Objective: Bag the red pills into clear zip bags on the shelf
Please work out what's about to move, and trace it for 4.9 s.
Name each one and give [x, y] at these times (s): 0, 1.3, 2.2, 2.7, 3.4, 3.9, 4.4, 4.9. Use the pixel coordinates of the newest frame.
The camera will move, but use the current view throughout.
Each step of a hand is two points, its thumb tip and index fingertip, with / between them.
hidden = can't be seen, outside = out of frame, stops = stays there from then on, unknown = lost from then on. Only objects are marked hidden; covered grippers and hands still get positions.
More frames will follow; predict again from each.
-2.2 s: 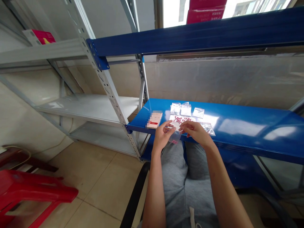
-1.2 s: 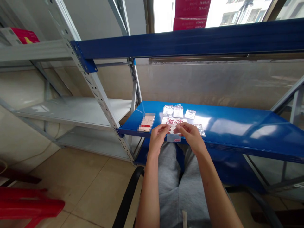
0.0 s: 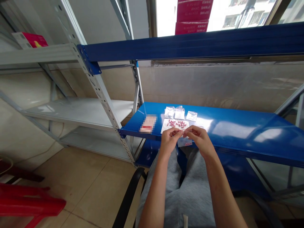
clear zip bag with red pills: [184, 139] [208, 130] [213, 131] [208, 134] stops
clear zip bag: [180, 113] [180, 113] [180, 113] [180, 113] [179, 112] [182, 114] [181, 140] [180, 133]
left hand: [184, 130]/[184, 132] [202, 135]/[202, 135] [206, 134]/[207, 134] [181, 119]/[182, 117] [174, 114]/[176, 111] [183, 115]/[180, 111] [182, 139]/[180, 129] [184, 136]/[180, 125]
right hand: [184, 131]/[185, 133] [209, 134]/[211, 129] [215, 131]/[215, 128] [195, 115]/[193, 115] [183, 112]/[183, 111] [187, 118]/[188, 115] [183, 130]/[186, 132] [180, 129]/[183, 135]

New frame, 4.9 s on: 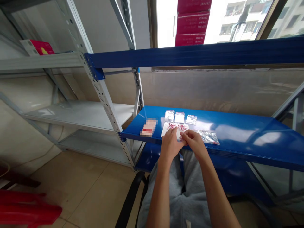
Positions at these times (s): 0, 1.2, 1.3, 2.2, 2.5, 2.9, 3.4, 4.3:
clear zip bag: [180, 137] [169, 136] [170, 136] [174, 138] [175, 138] [177, 138] stops
left hand: [184, 140]/[180, 129] [174, 139]/[168, 132] [174, 139]/[168, 132] [180, 141]/[174, 133] [182, 140]/[176, 131] [184, 139]/[177, 131] stops
right hand: [180, 133]/[183, 139] [184, 131]/[183, 130] [184, 131]/[183, 130] [180, 131]/[180, 133] [177, 135]/[177, 137] [182, 130]/[180, 130] [184, 132]/[182, 130] [180, 130]/[181, 133]

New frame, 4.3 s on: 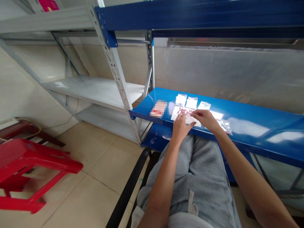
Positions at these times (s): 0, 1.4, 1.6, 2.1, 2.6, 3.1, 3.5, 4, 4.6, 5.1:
left hand: [196, 122]/[189, 114] [192, 122]/[187, 114] [191, 122]/[186, 114] [192, 122]/[186, 113] [191, 122]/[186, 114] [191, 122]/[185, 114] [191, 122]/[186, 114] [189, 122]/[185, 113] [190, 121]/[185, 114] [193, 122]/[187, 112]

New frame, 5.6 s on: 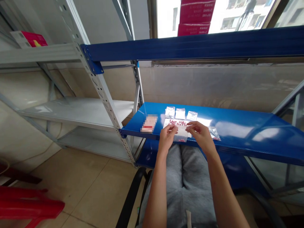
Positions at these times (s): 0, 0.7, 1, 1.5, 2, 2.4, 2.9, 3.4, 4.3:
clear zip bag: [181, 134] [179, 137] [182, 137] [184, 137] [183, 138] [183, 141] [186, 141] [192, 138] [220, 133]
left hand: [178, 126]/[178, 129] [177, 127]/[177, 129] [181, 128]/[180, 130] [183, 129]/[182, 131] [184, 130]/[184, 132] [184, 130]/[184, 132] [183, 126]/[186, 129] [190, 127]/[192, 128] [217, 125]/[218, 125]
right hand: [187, 128]/[187, 126] [185, 132]/[186, 134] [188, 132]/[189, 134] [187, 131]/[187, 135] [186, 131]/[186, 135] [184, 131]/[186, 135] [188, 129]/[189, 134] [196, 130]/[197, 134] [224, 127]/[223, 130]

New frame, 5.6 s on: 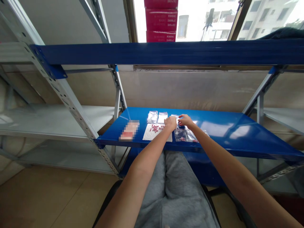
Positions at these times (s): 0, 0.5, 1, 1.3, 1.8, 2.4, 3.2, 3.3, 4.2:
clear zip bag: [175, 119] [180, 114] [162, 133] [160, 137] [156, 139] [153, 138] [154, 138] [154, 138] [158, 138]
left hand: [175, 123]/[176, 121] [177, 117]/[180, 118] [165, 137]/[160, 128] [157, 137]/[153, 130] [162, 140]/[158, 128] [159, 142]/[154, 131] [159, 142]/[154, 132] [159, 143]/[155, 132] [164, 142]/[158, 132]

